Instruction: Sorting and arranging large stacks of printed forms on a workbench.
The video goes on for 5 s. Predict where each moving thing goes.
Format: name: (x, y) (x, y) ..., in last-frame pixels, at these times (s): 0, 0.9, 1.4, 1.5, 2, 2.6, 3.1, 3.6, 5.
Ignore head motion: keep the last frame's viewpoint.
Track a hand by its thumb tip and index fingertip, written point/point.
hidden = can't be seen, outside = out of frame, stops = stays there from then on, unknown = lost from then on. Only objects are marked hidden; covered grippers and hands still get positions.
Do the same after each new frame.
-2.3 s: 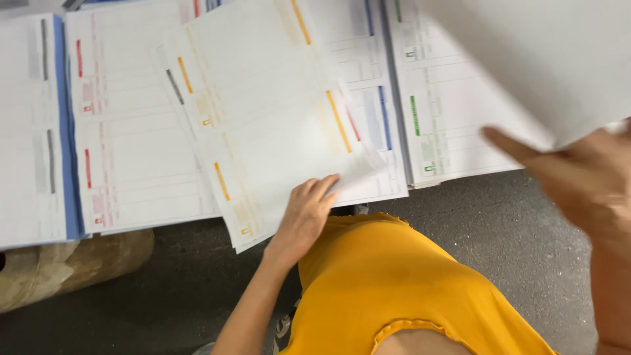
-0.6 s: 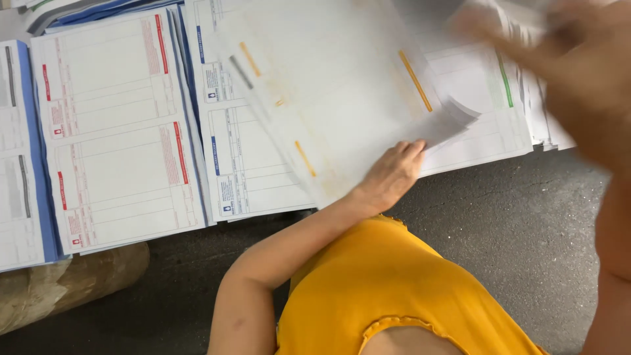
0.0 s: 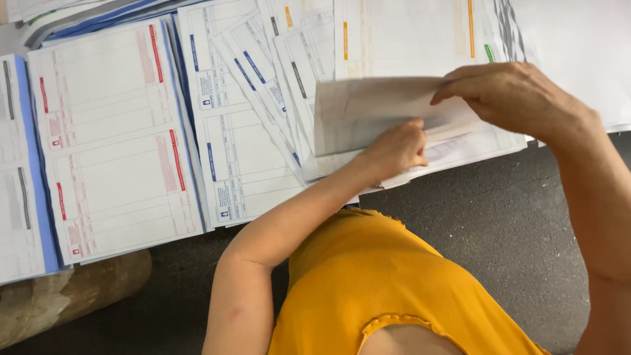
bundle of collated printed forms: (404, 64) (390, 60) (418, 36) (415, 37) (426, 73) (434, 74) (429, 62) (429, 61) outside
loose blue-printed forms: (266, 89) (303, 141) (283, 122) (281, 124) (248, 126) (287, 136) (296, 127) (310, 116) (263, 93)
left hand: (426, 155)/(416, 153) (411, 135)/(417, 115) (288, 179)/(286, 161) (284, 175)/(284, 161) (284, 151)/(264, 128) (285, 151)/(263, 122) (316, 159)/(282, 128) (297, 142)/(279, 121) (235, 148)/(185, 113)
right hand: (459, 92)/(439, 100) (438, 91)/(437, 71) (483, 25)/outside (484, 26)/(494, 8) (422, 175)/(416, 158) (433, 147)/(431, 142) (452, 129)/(428, 122) (463, 106)/(448, 100) (474, 91)/(458, 60)

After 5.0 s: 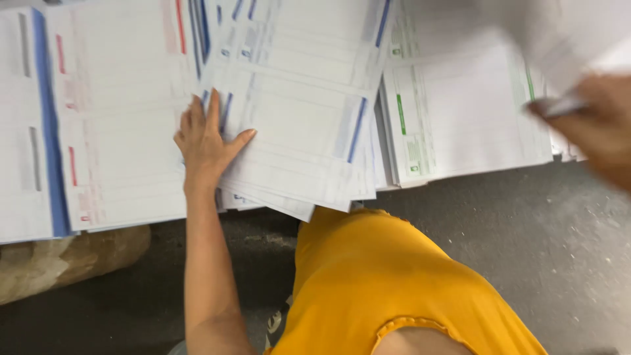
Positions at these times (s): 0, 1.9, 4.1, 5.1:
bundle of collated printed forms: (557, 39) (468, 23) hidden hidden
loose blue-printed forms: (301, 89) (322, 120) (303, 114) (265, 129)
left hand: (261, 137)/(219, 93) (317, 8)/outside (269, 180)/(223, 157) (259, 194)/(239, 169)
right hand: (516, 129)/(506, 95) outside unknown

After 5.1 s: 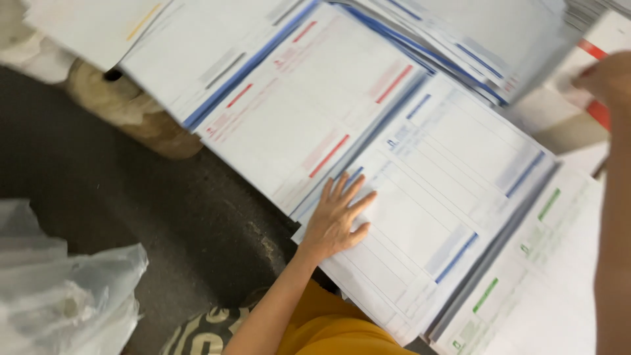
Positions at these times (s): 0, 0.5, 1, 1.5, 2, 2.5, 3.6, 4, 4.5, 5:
yellow-topped set of printed forms: (99, 25) (99, 25) (99, 25) (99, 25) outside outside (125, 8) outside (234, 59) (215, 60)
yellow-topped set of printed forms: hidden hidden hidden hidden hidden hidden (77, 39) (115, 21) (123, 4) outside
left hand: (369, 222)/(372, 191) (368, 215)/(371, 183) (338, 151)/(345, 130) (213, 118)/(219, 112) (109, 158)/(120, 173) (97, 85)/(94, 64) (123, 84)/(126, 80) (119, 87)/(131, 77) (106, 64)/(110, 55) (86, 27)/(81, 5)

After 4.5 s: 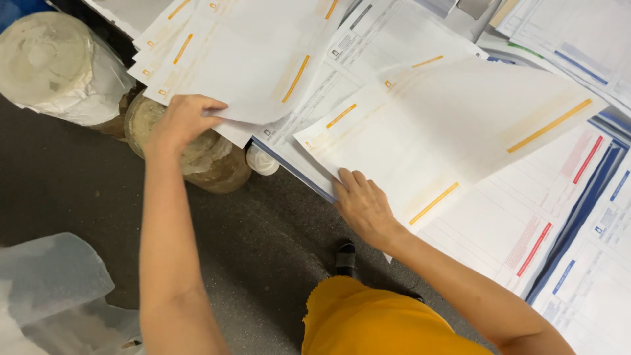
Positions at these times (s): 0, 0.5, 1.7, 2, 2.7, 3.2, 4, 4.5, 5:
yellow-topped set of printed forms: (449, 133) (409, 129) (463, 126) (531, 141) (547, 210) (534, 200) outside outside outside
yellow-topped set of printed forms: (251, 49) (236, 39) (262, 74) (315, 105) (341, 85) (344, 72) (473, 162) (469, 162) (458, 161)
left hand: (221, 121)/(222, 108) (217, 85)/(218, 61) (276, 127)/(294, 122) (318, 186)/(326, 177) (311, 166)/(306, 159) (292, 139)/(289, 132) (422, 247)/(429, 243) (417, 232)/(412, 225) (412, 221)/(404, 220)
right hand: (336, 208)/(343, 186) (346, 202)/(345, 196) (482, 143)/(491, 145) (504, 228)/(526, 226) (454, 280)/(455, 267) (484, 257)/(499, 240) (557, 354)/(565, 341) (587, 345)/(598, 338) outside/(589, 336)

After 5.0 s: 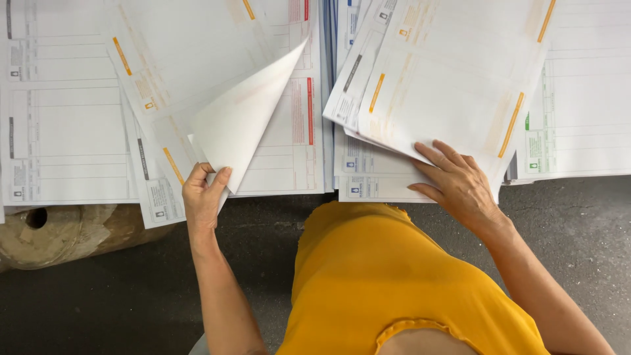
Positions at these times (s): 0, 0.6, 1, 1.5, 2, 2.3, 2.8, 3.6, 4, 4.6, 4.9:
yellow-topped set of printed forms: (449, 69) (462, 82) outside (584, 69) (624, 72) (629, 77) outside outside outside outside outside
yellow-topped set of printed forms: (202, 94) (232, 98) (371, 84) (368, 76) (417, 76) (447, 86) (469, 87) hidden hidden hidden hidden
left hand: (228, 168)/(224, 171) (297, 160)/(311, 147) (414, 198)/(420, 185) (345, 154)/(338, 148) (413, 145)/(415, 124) (490, 155)/(513, 143) (562, 185)/(569, 172) outside outside outside (586, 7)/outside
right hand: (412, 188)/(415, 165) (485, 148)/(490, 138) (610, 154)/(603, 151) (551, 176)/(555, 168) (601, 171)/(602, 166) outside outside outside outside outside outside

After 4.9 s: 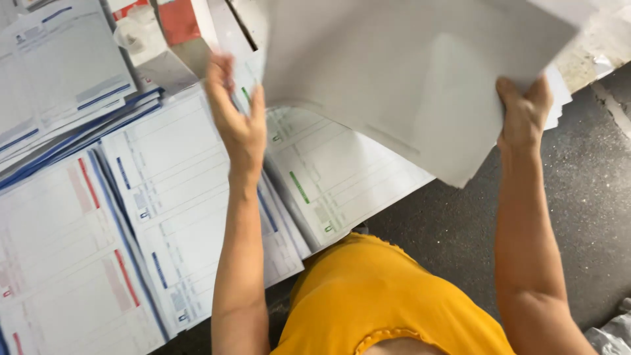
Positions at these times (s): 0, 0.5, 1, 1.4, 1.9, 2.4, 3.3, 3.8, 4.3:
yellow-topped set of printed forms: (414, 79) (460, 72) (435, 47) hidden hidden hidden hidden hidden hidden
left hand: (259, 91)/(226, 62) (354, 181)/(357, 169) (354, 169)/(352, 151) (148, 270)/(135, 260) outside outside outside outside outside
right hand: (494, 83)/(507, 64) (508, 118)/(529, 106) (464, 90)/(474, 74) (330, 138)/(320, 130) (233, 228)/(222, 220) (227, 231)/(221, 225) outside outside outside

